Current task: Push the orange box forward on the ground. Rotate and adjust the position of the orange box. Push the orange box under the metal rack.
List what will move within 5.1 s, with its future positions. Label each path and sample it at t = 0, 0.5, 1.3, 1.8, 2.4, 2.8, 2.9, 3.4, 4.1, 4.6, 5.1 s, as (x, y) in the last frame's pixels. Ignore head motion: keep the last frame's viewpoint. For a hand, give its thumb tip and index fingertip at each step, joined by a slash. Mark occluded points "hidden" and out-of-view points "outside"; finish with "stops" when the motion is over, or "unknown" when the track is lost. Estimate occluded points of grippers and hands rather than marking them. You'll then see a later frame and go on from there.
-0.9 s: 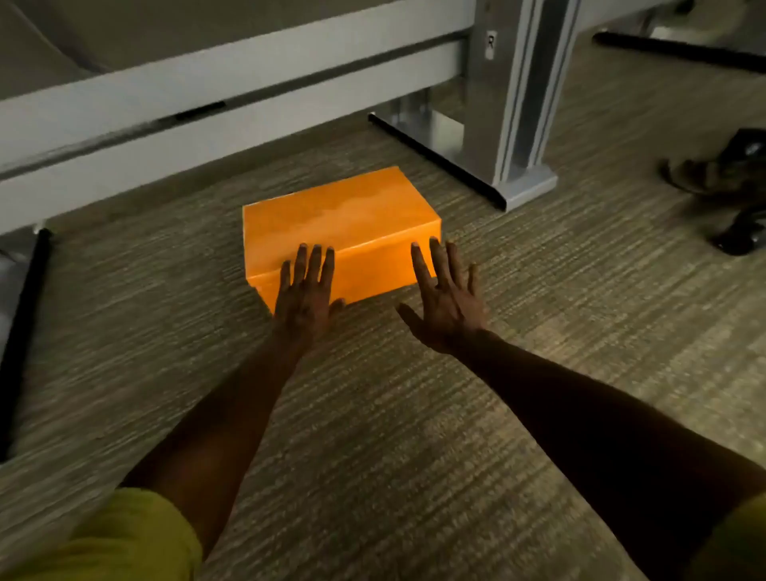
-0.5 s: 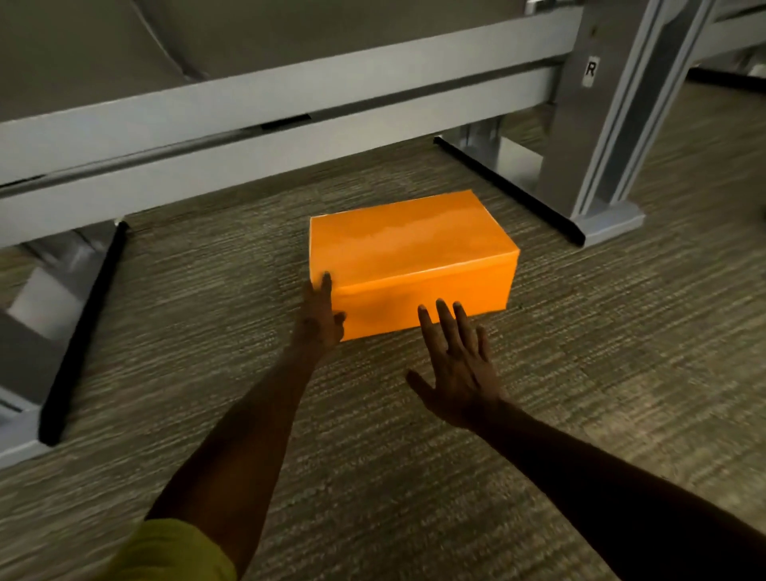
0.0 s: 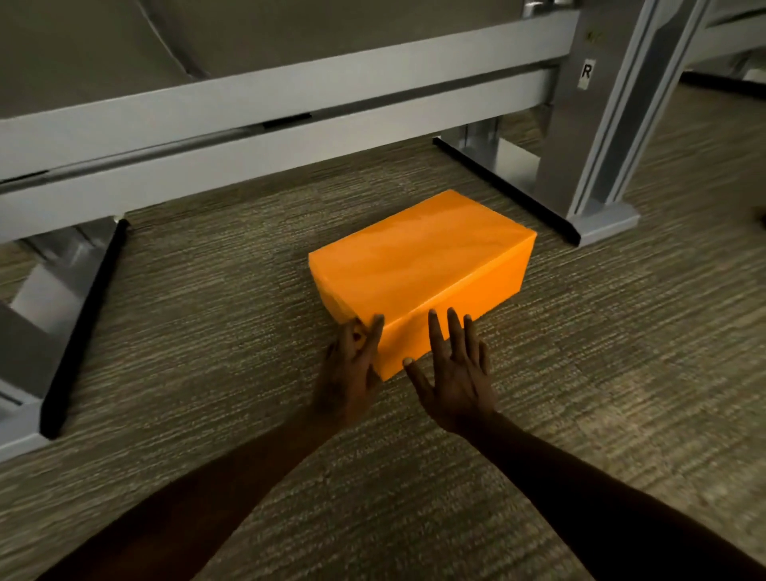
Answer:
orange box with lid: (421, 276) (416, 269) (423, 293) (382, 309) (197, 361) (114, 412) (126, 401) (72, 418) (14, 446) (17, 445) (14, 432)
left hand: (373, 362)/(377, 319) (348, 322)/(355, 288) (361, 296)/(327, 273) (327, 319)/(308, 310) (133, 392)/(122, 415) (39, 471)/(44, 494) (56, 454)/(48, 461) (17, 484)/outside (4, 542)/outside outside outside
right hand: (409, 359)/(437, 311) (359, 340)/(381, 293) (416, 335)/(469, 319) (409, 344)/(437, 326) (249, 387)/(261, 351) (191, 433)/(215, 393) (187, 419)/(214, 380) (136, 434)/(176, 381) (86, 504)/(113, 423) (113, 518)/(55, 502) (95, 518)/(32, 477)

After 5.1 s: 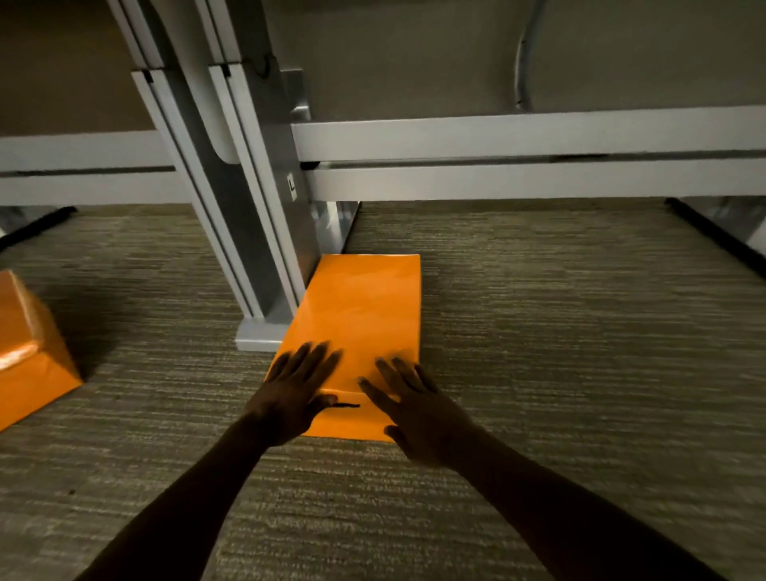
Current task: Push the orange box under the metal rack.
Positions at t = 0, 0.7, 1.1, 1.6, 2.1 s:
orange box with lid: (357, 338) (358, 335) (366, 328) (359, 326) (369, 325)
left hand: (334, 394)/(330, 356) (314, 362)/(274, 332) (332, 346)/(297, 327) (319, 349)/(283, 329) (322, 352)/(324, 324)
right hand: (389, 425)/(364, 375) (376, 371)/(409, 339) (396, 351)/(426, 329) (381, 356)/(411, 334) (386, 379)/(397, 331)

